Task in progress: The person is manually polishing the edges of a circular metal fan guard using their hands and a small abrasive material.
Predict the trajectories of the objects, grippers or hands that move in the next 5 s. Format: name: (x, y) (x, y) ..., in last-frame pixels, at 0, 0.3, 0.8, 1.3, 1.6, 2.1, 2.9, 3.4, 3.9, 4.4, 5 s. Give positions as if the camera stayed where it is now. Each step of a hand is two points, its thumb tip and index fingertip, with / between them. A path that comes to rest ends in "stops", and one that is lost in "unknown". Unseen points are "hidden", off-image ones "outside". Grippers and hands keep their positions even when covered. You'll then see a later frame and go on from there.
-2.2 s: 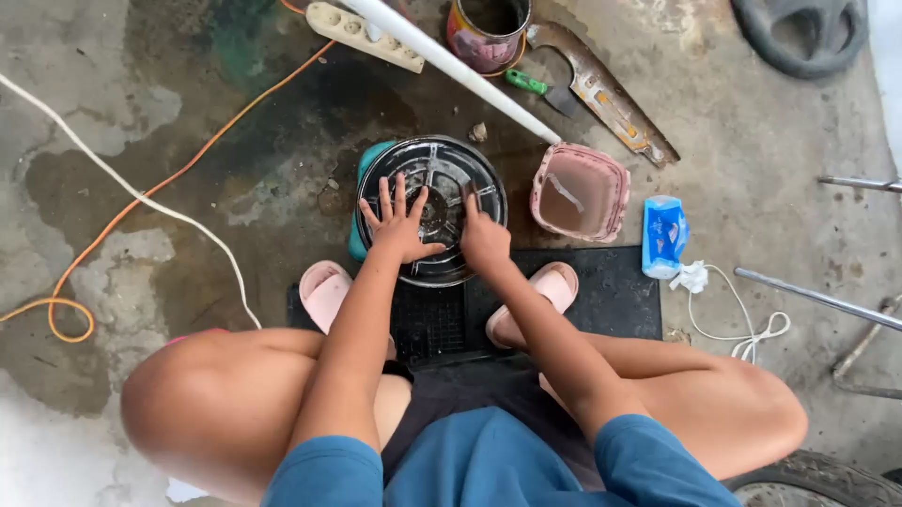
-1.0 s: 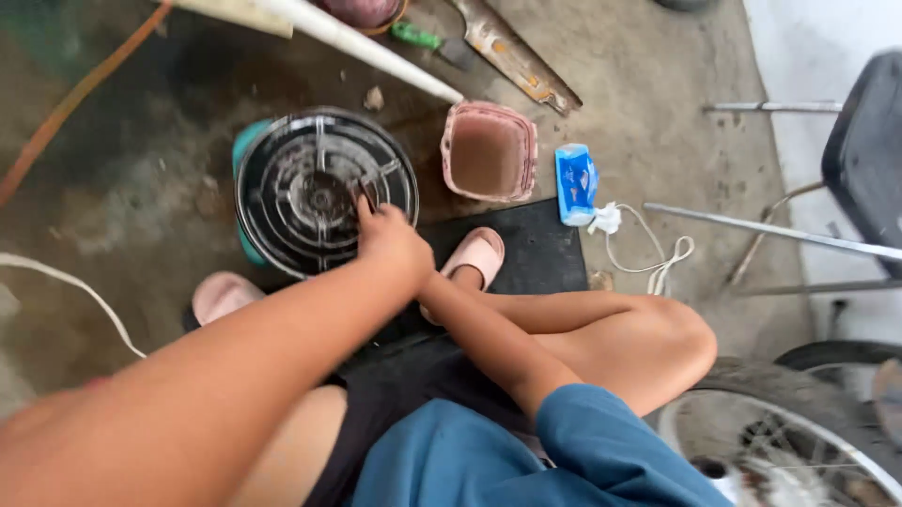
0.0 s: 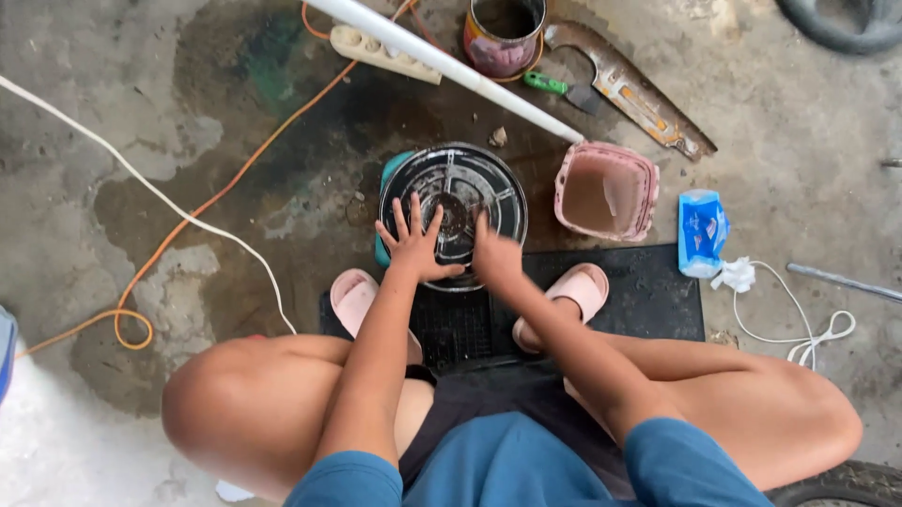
small dark abrasive piece: (481, 211) (482, 210) (480, 217) (493, 193) (486, 198) (481, 208) (476, 211) (488, 196) (476, 206) stops
right hand: (485, 247)/(484, 212) (493, 244)/(488, 211) (491, 242)/(486, 208) (498, 229)/(495, 196) (490, 237)/(487, 203) (490, 237)/(485, 203) (480, 234)/(476, 206) (483, 228)/(483, 202) (480, 231)/(477, 206) (477, 235)/(475, 211) (474, 234)/(472, 212)

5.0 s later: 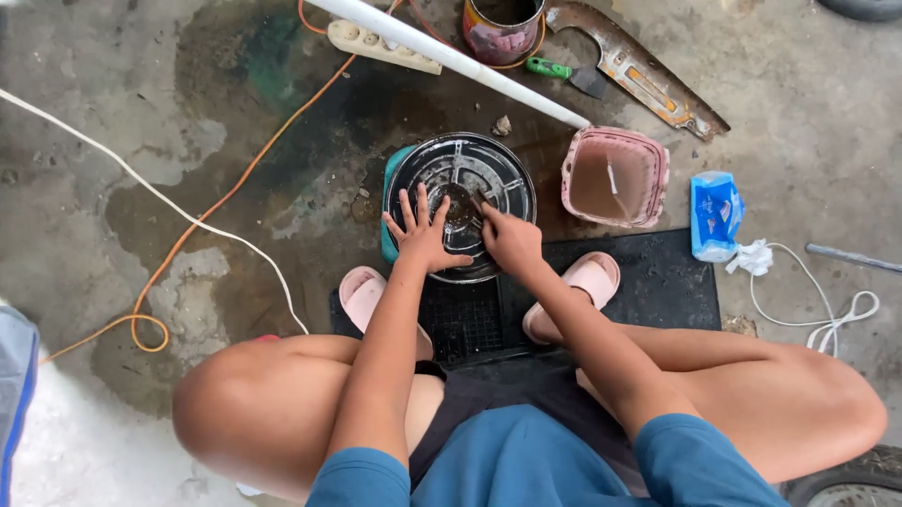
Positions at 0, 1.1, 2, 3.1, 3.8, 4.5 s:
small dark abrasive piece: (479, 201) (486, 198) (488, 195) (497, 229) stops
right hand: (484, 229)/(481, 207) (492, 225)/(487, 203) (489, 233)/(494, 200) (485, 261)/(500, 230) (459, 255)/(490, 216) (464, 263)/(492, 222)

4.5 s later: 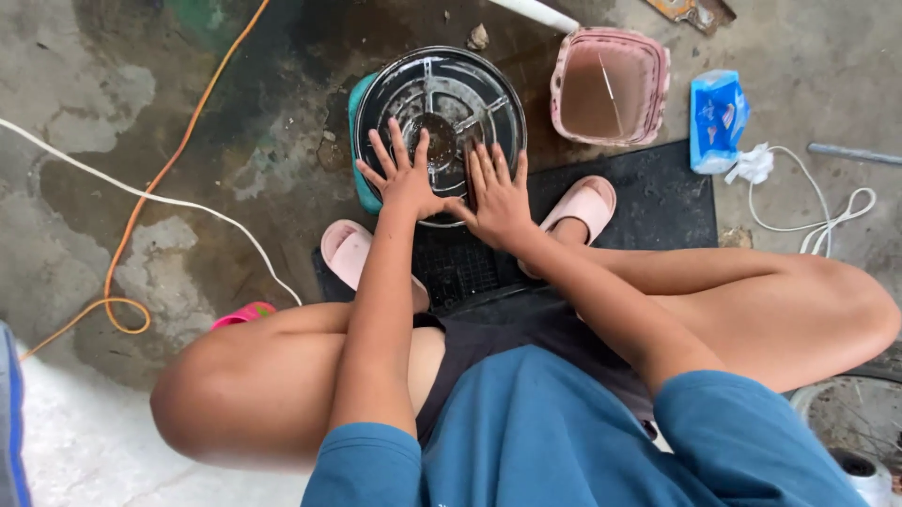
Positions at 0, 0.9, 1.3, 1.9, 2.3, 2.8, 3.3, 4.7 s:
left hand: (458, 198)/(423, 128) (461, 196)/(424, 130) (459, 201)/(424, 131) (454, 202)/(424, 131) (434, 200)/(426, 131) (458, 198)/(422, 131) (460, 201)/(432, 133) (488, 194)/(474, 145)
right hand: (447, 197)/(472, 146) (453, 175)/(476, 133) (465, 178)/(465, 137) (449, 175)/(473, 135) (440, 194)/(475, 148) (444, 159)/(478, 119) (478, 202)/(480, 172) (498, 164)/(490, 147)

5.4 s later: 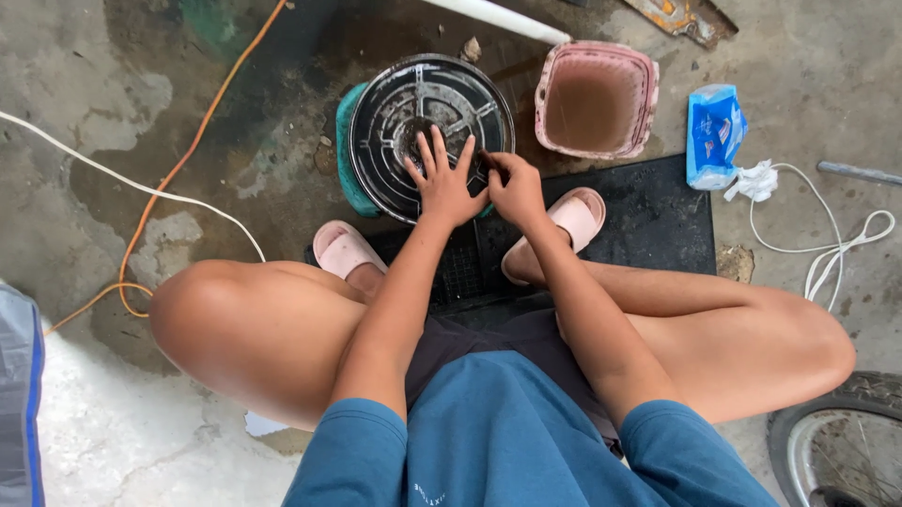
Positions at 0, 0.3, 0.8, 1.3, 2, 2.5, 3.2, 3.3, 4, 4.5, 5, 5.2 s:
small dark abrasive piece: (486, 159) (494, 171) (471, 141) (470, 157) (472, 138) (478, 150) (474, 135) (475, 159) (478, 156) (478, 148) (480, 125) (481, 161)
left hand: (490, 187)/(468, 137) (482, 185)/(446, 116) (485, 188)/(448, 117) (477, 193)/(448, 118) (474, 196)/(453, 121) (476, 184)/(451, 119) (482, 194)/(450, 123) (477, 191)/(450, 122) (481, 187)/(450, 122) (483, 193)/(451, 124) stops
right hand: (493, 174)/(487, 159) (495, 184)/(490, 168) (481, 158)/(473, 138) (474, 175)/(473, 146) (477, 160)/(481, 135) (478, 169)/(481, 147) (478, 156)/(479, 137) (479, 171)/(481, 149) (479, 171)/(480, 151) (480, 166)/(481, 145) (480, 153)/(481, 128) (480, 177)/(481, 152)

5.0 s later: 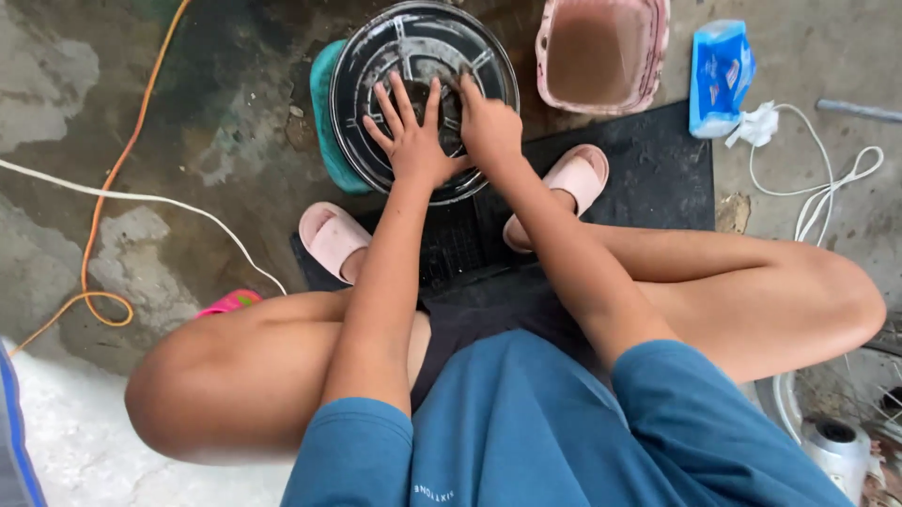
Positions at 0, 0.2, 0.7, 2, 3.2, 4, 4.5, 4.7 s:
small dark abrasive piece: (465, 77) (470, 119) (464, 93) (474, 81) (462, 107) (466, 89) (463, 97) (464, 109)
round black metal fan guard: (424, 103) (426, 105) (426, 96) (431, 101) (430, 110) (428, 115) (430, 108) (427, 132)
left hand: (472, 159)/(431, 79) (470, 158)/(431, 81) (471, 154)/(433, 78) (473, 156)/(437, 79) (464, 160)/(435, 82) (469, 164)/(437, 92) (461, 160)/(435, 89) (433, 139)/(416, 98)
right hand: (468, 109)/(467, 80) (470, 137)/(469, 108) (467, 117)/(468, 95) (470, 117)/(468, 96) (465, 125)/(462, 103) (468, 112)/(470, 99) (466, 122)/(466, 97) (490, 124)/(489, 83)

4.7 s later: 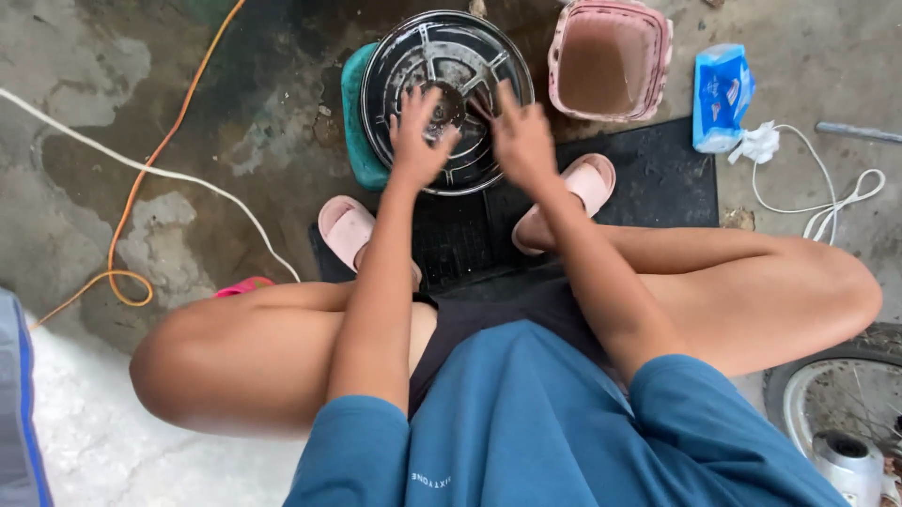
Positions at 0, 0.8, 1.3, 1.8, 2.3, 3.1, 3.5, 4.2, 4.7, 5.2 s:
small dark abrasive piece: (481, 108) (469, 122) (469, 122) (469, 122) (469, 122) (469, 122) (469, 122) (469, 122) (469, 122) (468, 104)
round black metal fan guard: (447, 103) (447, 103) (447, 103) (447, 103) (447, 103) (447, 103) (447, 103) (447, 103) (447, 103) (425, 113)
left hand: (450, 133)/(437, 94) (280, 182)/(344, 105) (274, 192)/(372, 106) (273, 200)/(384, 107) (285, 231)/(423, 116) (284, 202)/(412, 103) (281, 197)/(404, 100) (245, 180)/(301, 92) (421, 115)/(399, 76) (463, 167)/(426, 86)
right hand: (504, 123)/(506, 84) (564, 101)/(498, 64) (581, 98)/(501, 70) (597, 111)/(505, 80) (473, 254)/(500, 113) (571, 189)/(454, 127) (619, 123)/(458, 114) (634, 102)/(495, 94) (484, 140)/(493, 111) (495, 149)/(483, 110)

